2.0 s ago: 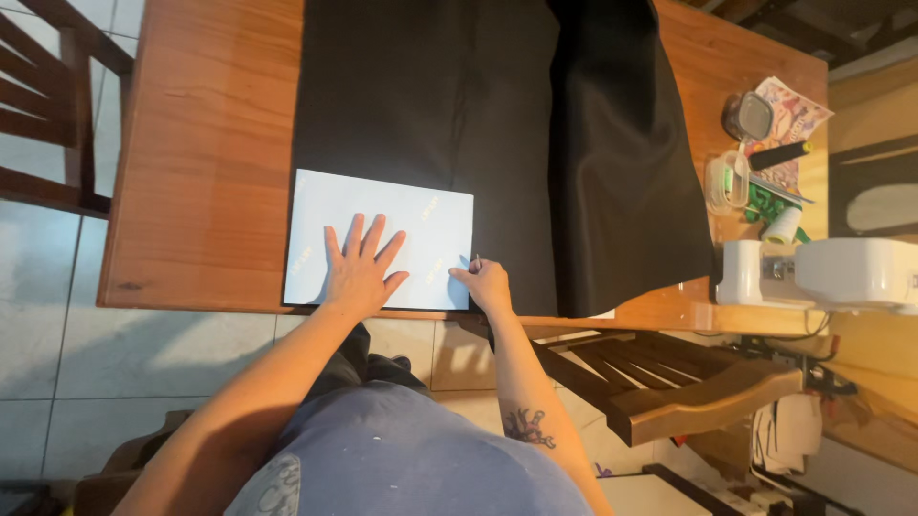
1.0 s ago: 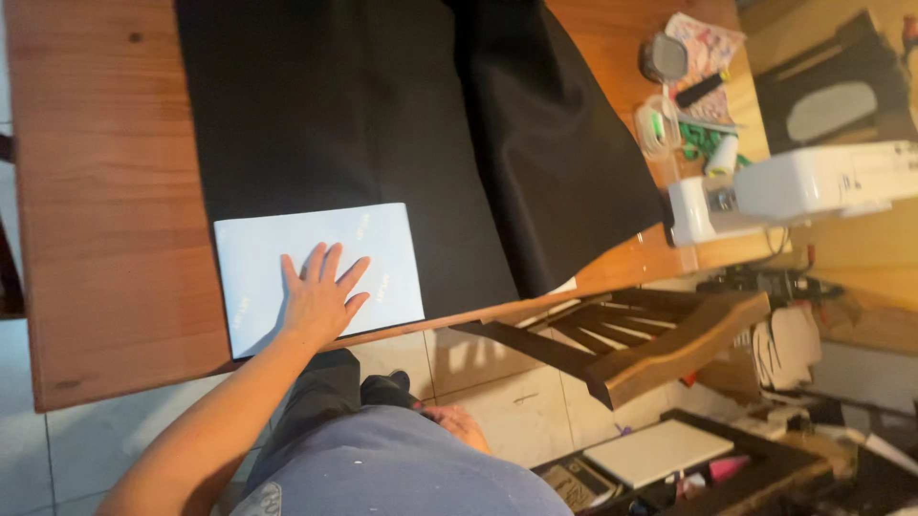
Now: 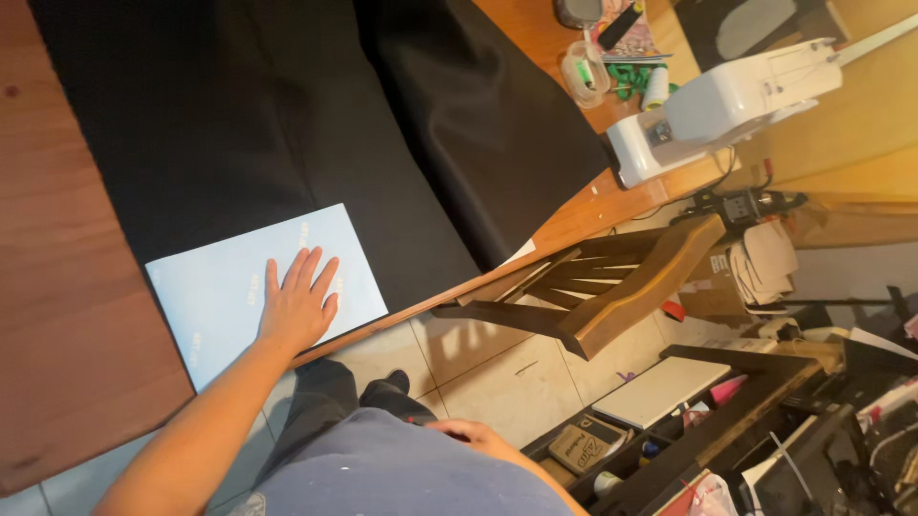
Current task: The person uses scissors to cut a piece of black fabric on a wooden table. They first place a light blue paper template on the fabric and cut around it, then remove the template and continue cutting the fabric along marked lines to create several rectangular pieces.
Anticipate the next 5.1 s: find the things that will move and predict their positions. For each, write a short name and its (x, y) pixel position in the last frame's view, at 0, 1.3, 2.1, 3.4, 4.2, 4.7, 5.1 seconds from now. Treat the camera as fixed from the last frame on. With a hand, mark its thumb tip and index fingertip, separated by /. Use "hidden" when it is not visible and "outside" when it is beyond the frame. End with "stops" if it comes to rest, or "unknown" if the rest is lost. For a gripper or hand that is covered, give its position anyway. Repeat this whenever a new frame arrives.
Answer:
black-handled scissors: (438, 427) (430, 368) (406, 353) (404, 348) (397, 331) (393, 322) (392, 320)
right hand: (445, 447)/(428, 428) (424, 384)/(430, 401) (396, 370)/(409, 384) (389, 371)/(413, 384) (382, 356)/(406, 369) (376, 347)/(403, 361) (378, 345)/(401, 360)

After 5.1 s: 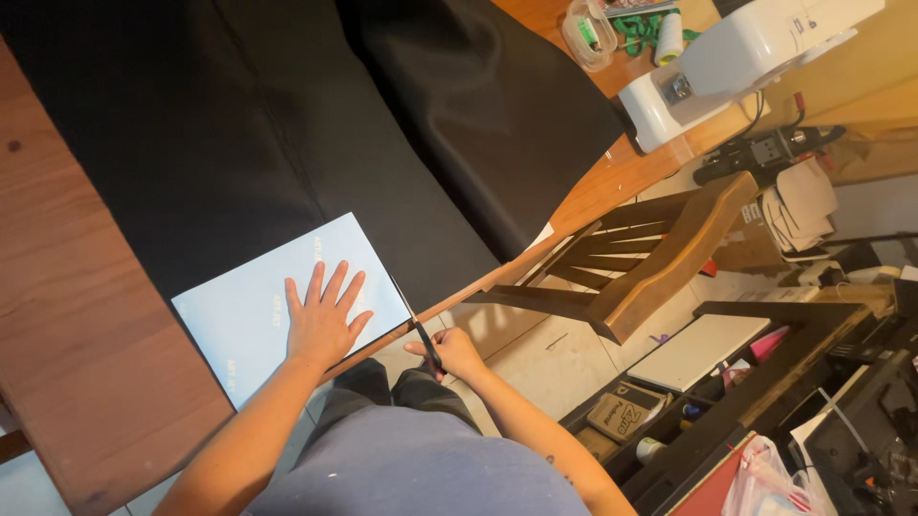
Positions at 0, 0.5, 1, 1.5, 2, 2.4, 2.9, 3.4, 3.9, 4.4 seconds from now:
black-handled scissors: (417, 324) (415, 318) (411, 312) (404, 303) (397, 293) (393, 287) (387, 277) (384, 270) (377, 260) (370, 246)
right hand: (406, 350)/(431, 363) (403, 345)/(427, 353) (394, 331)/(417, 340) (405, 320)/(409, 333) (401, 315)/(405, 329) (396, 302)/(395, 319) (384, 292)/(387, 310) (385, 280)/(386, 300) (376, 270)/(378, 288) (377, 266)/(377, 281)

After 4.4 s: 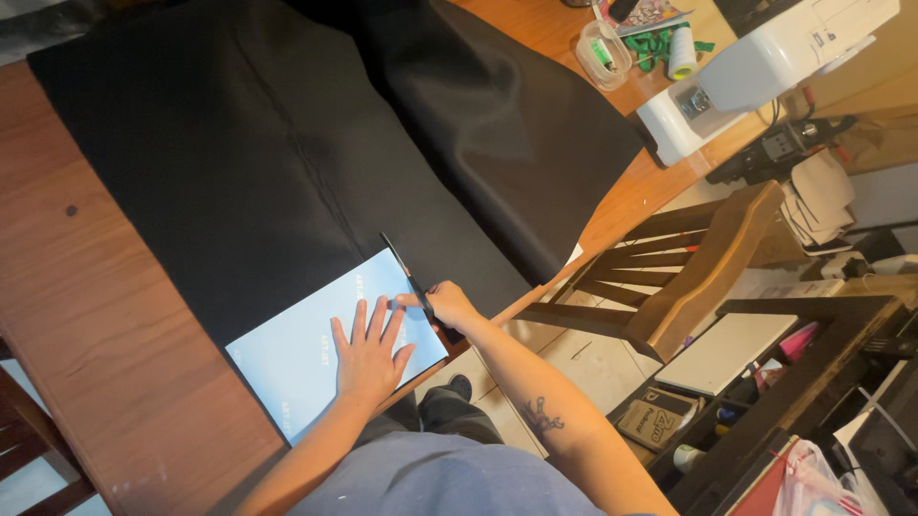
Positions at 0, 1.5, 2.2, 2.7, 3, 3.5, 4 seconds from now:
black-handled scissors: (412, 281) (423, 229) (424, 227) (411, 234) (398, 242) (388, 249) (376, 255)
right hand: (420, 300)/(420, 314) (444, 247)/(457, 228) (450, 241)/(459, 217) (439, 246)/(448, 221) (424, 254)/(436, 229) (412, 266)/(424, 236) (395, 271)/(410, 241)

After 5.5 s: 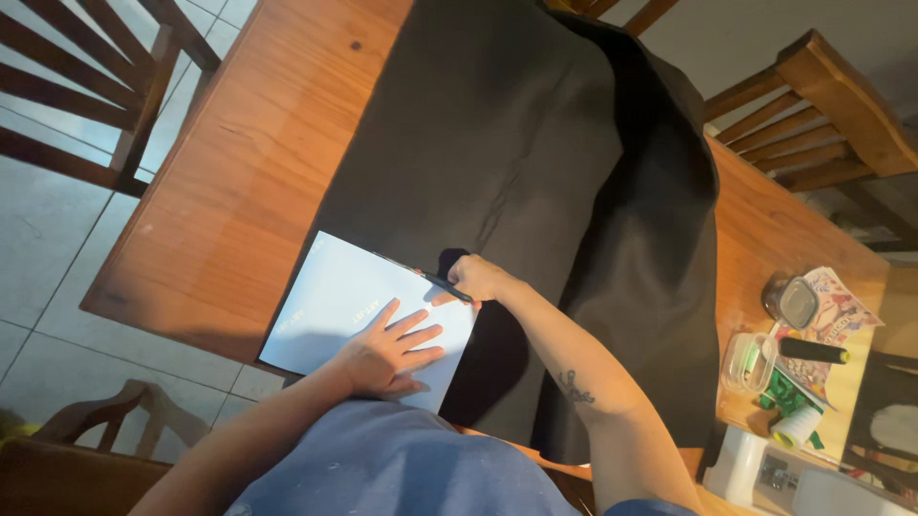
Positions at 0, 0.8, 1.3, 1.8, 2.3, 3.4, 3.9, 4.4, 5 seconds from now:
black-handled scissors: (432, 280) (404, 268) (384, 260) (371, 254) (359, 248) (451, 311) (529, 314) (519, 282) (519, 220)
light blue paper template: (370, 322) (370, 322) (370, 322) (370, 322) (370, 322) (370, 322) (377, 294) (427, 196) (416, 190)
rectangular black fabric piece: hidden hidden hidden hidden hidden hidden (377, 302) (422, 214) (418, 207)
left hand: (422, 394)/(445, 351) (420, 392)/(444, 352) (418, 391)/(443, 352) (422, 392)/(446, 350) (421, 393)/(444, 352) (317, 304)/(260, 267) (314, 258)/(288, 241) (383, 158)/(368, 140) (386, 166)/(368, 138)
right hand: (434, 307)/(462, 300) (404, 294)/(435, 289) (389, 289)/(416, 285) (379, 279)/(400, 277) (375, 272)/(385, 272) (468, 343)/(479, 319) (500, 317)/(506, 317) (495, 278)/(513, 274) (494, 234)/(517, 244)

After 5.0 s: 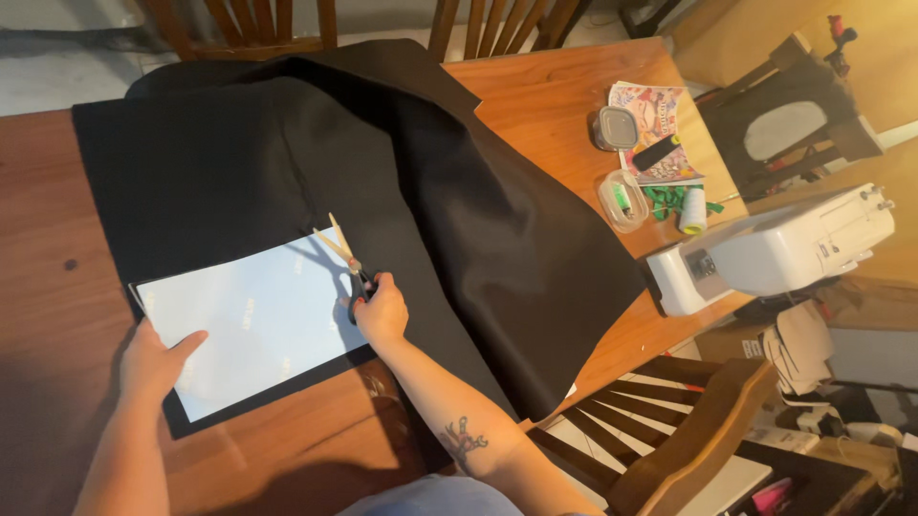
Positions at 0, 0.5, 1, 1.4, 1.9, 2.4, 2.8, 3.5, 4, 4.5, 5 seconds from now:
black-handled scissors: (356, 268) (407, 243) (696, 224) (696, 242) (361, 289) (357, 299) (358, 305) stops
light blue paper template: (255, 318) (319, 274) (654, 136) (609, 177) stops
rectangular black fabric piece: (262, 337) (248, 349) (255, 329) (268, 324) (263, 318) (254, 325) (254, 327) (252, 325) (251, 327) (251, 329) (249, 334)
left hand: (201, 333)/(167, 323) (206, 328)/(153, 326) (198, 330)/(159, 354) (205, 343)/(151, 344) (183, 348)/(164, 350) (169, 359)/(159, 357) (170, 362)/(162, 363) (170, 371)/(158, 368) (169, 371)/(155, 371) (172, 373)/(157, 372) (167, 372)/(130, 379)
right hand: (346, 298)/(373, 285) (423, 265)/(418, 253) (676, 209)/(692, 211) (680, 233)/(695, 249) (379, 313)/(382, 299) (366, 330)/(376, 314) (360, 339)/(374, 325) (361, 336)/(374, 327) (364, 334)/(371, 328) (361, 337)/(369, 328) (372, 331)/(376, 317)

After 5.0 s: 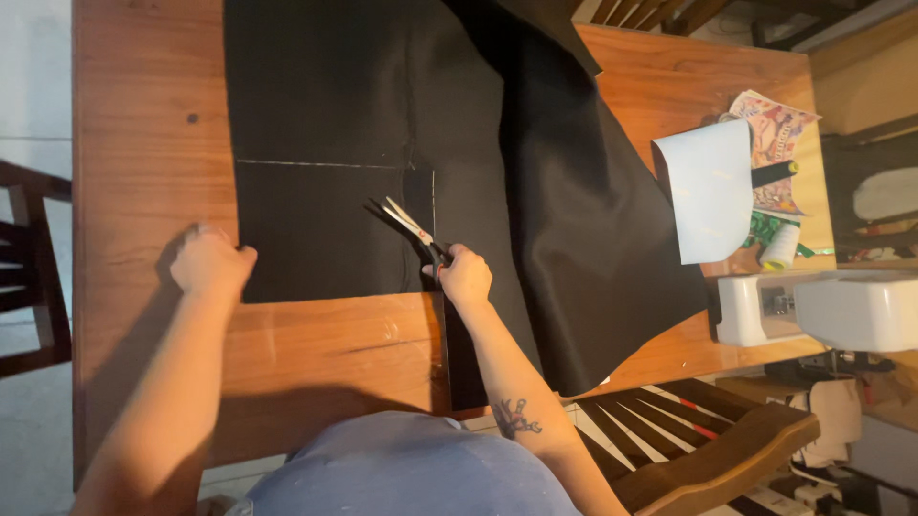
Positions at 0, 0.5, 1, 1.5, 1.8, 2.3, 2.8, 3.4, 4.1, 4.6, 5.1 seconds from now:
black-handled scissors: (427, 241) (465, 247) (446, 347) (445, 344) (445, 343) (446, 340) (446, 340) (446, 337) (445, 335) (444, 316) (443, 318)
left hand: (248, 247)/(215, 243) (411, 244)/(422, 225) (429, 258)/(432, 218) (428, 295)/(447, 246) (430, 293)/(447, 249) (433, 290)/(448, 242) (431, 289)/(450, 246) (430, 291)/(444, 237) (436, 288)/(444, 234) (427, 268)/(431, 227) (428, 268)/(431, 227)
right hand: (437, 268)/(443, 256) (442, 272)/(459, 277) (430, 365)/(437, 387) (429, 362)/(437, 384) (429, 361)/(437, 382) (431, 360)/(438, 381) (431, 358)/(438, 380) (429, 357)/(439, 380) (434, 345)/(433, 372) (426, 337)/(436, 358) (428, 338)/(438, 359)

